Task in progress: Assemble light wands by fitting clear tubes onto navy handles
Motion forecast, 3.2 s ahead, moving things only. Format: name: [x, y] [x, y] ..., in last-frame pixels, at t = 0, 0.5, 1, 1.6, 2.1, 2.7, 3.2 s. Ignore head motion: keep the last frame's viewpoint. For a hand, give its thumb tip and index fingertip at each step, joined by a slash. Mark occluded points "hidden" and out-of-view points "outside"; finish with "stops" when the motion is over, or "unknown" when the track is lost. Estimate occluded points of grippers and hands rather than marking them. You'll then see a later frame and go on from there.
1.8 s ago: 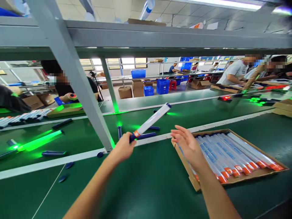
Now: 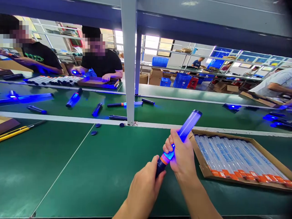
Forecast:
navy wand handle: [158, 169] [159, 169] [150, 164] [163, 162] [161, 129] [152, 114] [146, 106]
clear tube with orange band: [182, 136] [188, 135] [168, 125] [185, 127] [181, 111] [160, 110] [153, 107]
left hand: [164, 172]/[162, 159] [167, 172]/[166, 150] [180, 127]/[176, 121] [171, 162]/[164, 165] [163, 131]/[157, 131] [153, 111]/[152, 109] [173, 120]/[172, 120]
right hand: [172, 127]/[176, 132] [169, 134]/[175, 139] [147, 143]/[154, 135] [171, 121]/[177, 126] [196, 124]/[197, 119] [235, 151]/[233, 151] [224, 115]/[226, 113]

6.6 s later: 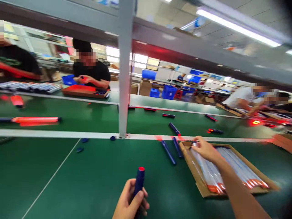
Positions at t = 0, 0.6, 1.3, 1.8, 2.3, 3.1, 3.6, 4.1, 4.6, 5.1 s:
navy wand handle: [139, 189] [155, 193] [170, 190] [156, 192] [148, 193] [149, 183] [135, 169] [114, 149] [85, 121] [85, 121]
clear tube with orange band: [203, 165] [176, 153] [185, 149] [154, 151] [150, 138] [170, 135] [159, 115] [104, 113] stops
navy wand handle: [168, 152] [168, 152] [168, 152] [168, 152] [168, 152] [168, 152] [164, 145] [163, 151] [156, 204] [159, 207]
clear tube with orange band: hidden hidden [196, 163] [196, 163] [196, 163] [196, 163] [196, 163] [198, 165] [174, 156] [170, 159]
left hand: [143, 190]/[142, 188] [157, 199]/[155, 186] [168, 196]/[166, 187] [143, 174]/[142, 152] unknown
right hand: [192, 147]/[191, 143] [183, 135]/[187, 131] [172, 144]/[177, 150] [144, 165]/[147, 156] [152, 156]/[150, 145] [174, 141]/[169, 136] [169, 152]/[170, 148] [193, 157]/[192, 159] [172, 145]/[170, 144] [165, 148]/[165, 147]

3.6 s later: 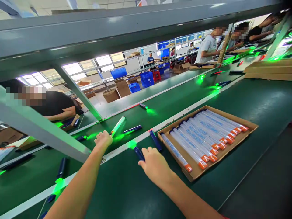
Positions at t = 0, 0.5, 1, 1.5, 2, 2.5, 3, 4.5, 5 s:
clear tube with orange band: [118, 126] outside stops
navy wand handle: [139, 153] [141, 159] outside outside hidden hidden outside outside outside
clear tube with orange band: [176, 152] [179, 154] [126, 184] [104, 208] [70, 216] [79, 196] [118, 172] outside outside
navy wand handle: [156, 141] [156, 141] [156, 141] [156, 141] [156, 141] [156, 141] [156, 141] hidden outside
clear tube with orange band: hidden hidden [185, 156] [185, 156] [185, 156] [185, 156] [185, 156] [178, 146] [140, 168]
left hand: [116, 133]/[112, 132] [143, 167]/[134, 151] outside outside outside/[74, 201] outside/[54, 189] [137, 216]/outside [164, 146]/[160, 141] [137, 218]/[140, 191]
right hand: [145, 158]/[146, 152] [174, 147]/[175, 148] [128, 164]/[133, 158] [113, 179]/[119, 173] outside/[67, 214] outside/[77, 198] [110, 167]/[115, 166] [176, 144]/[178, 141] [140, 156]/[146, 153]

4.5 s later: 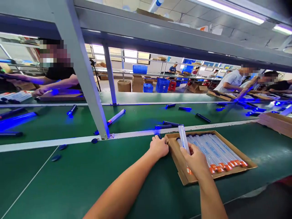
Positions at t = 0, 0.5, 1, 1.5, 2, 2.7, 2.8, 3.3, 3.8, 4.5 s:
navy wand handle: hidden [137, 188] [132, 198] [121, 210] [129, 194] [136, 181] [137, 180] [120, 119] [101, 128] [101, 128]
clear tube with orange band: [185, 148] [165, 145] [154, 147] [150, 146] [146, 139] [147, 140] [147, 140] [126, 113] [118, 118] [118, 118]
navy wand handle: hidden hidden hidden hidden hidden [160, 120] [160, 120] [160, 120] [151, 120] [117, 198]
clear tube with orange band: hidden [192, 158] [192, 158] [192, 158] [192, 158] [192, 158] [192, 158] [187, 150] [189, 140] [153, 147]
left hand: [168, 145]/[164, 140] [142, 184]/[143, 170] [133, 198]/[136, 177] [116, 183]/[128, 166] [132, 156]/[135, 145] [147, 185]/[140, 188] [150, 180]/[141, 184] [128, 119]/[125, 118] [147, 126]/[146, 125] [138, 187]/[145, 197]
right hand: [182, 146]/[183, 146] [157, 141]/[159, 142] [132, 150]/[137, 152] [118, 163]/[124, 162] unknown

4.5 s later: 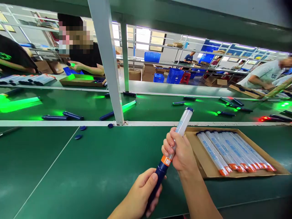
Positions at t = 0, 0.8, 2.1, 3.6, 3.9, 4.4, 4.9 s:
navy wand handle: [156, 182] [156, 194] hidden [134, 100] stops
clear tube with orange band: [177, 137] [173, 129] [165, 137] [120, 100] stops
navy wand handle: hidden hidden [142, 102] [142, 102] [174, 101] [143, 189] [133, 191]
clear tube with orange band: [213, 154] [213, 154] [213, 154] [203, 145] [229, 139] [170, 139] [165, 144]
left hand: [159, 172]/[163, 183] [155, 167]/[168, 182] [172, 140]/[171, 125] [155, 110]/[154, 106] [158, 111]/[154, 110] [156, 175]/[155, 170] [154, 183]/[156, 177]
right hand: [171, 130]/[174, 134] [174, 118]/[167, 118] unknown

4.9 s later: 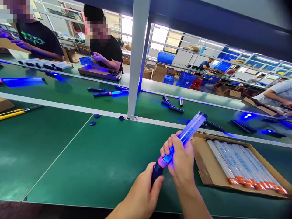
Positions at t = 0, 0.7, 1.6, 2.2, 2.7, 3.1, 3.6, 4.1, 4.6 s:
navy wand handle: [156, 175] [158, 173] [152, 163] [150, 160] [146, 110] [135, 101] [121, 92] stops
clear tube with orange band: [182, 140] [174, 129] [183, 120] [176, 131] [172, 96] [161, 97] [143, 92] stops
navy wand handle: hidden hidden hidden [214, 111] [214, 111] [214, 111] [190, 106] [204, 149] [152, 173]
clear tube with orange band: [221, 161] [221, 161] [221, 161] [221, 161] [221, 161] [212, 149] [218, 142] [211, 132] [176, 136]
left hand: [163, 176]/[164, 172] [167, 166]/[168, 175] [198, 123]/[196, 103] [178, 167]/[170, 168] [171, 112]/[163, 111] [170, 106]/[168, 101] [173, 112]/[169, 111] [169, 142]/[168, 146] [157, 170]/[158, 172]
right hand: [172, 134]/[177, 137] [174, 115]/[171, 120] [163, 127]/[162, 124] [181, 124]/[185, 129] [221, 130]/[223, 127] [216, 157]/[214, 156] [217, 142]/[212, 141] [201, 129]/[200, 130] [166, 132]/[169, 135]

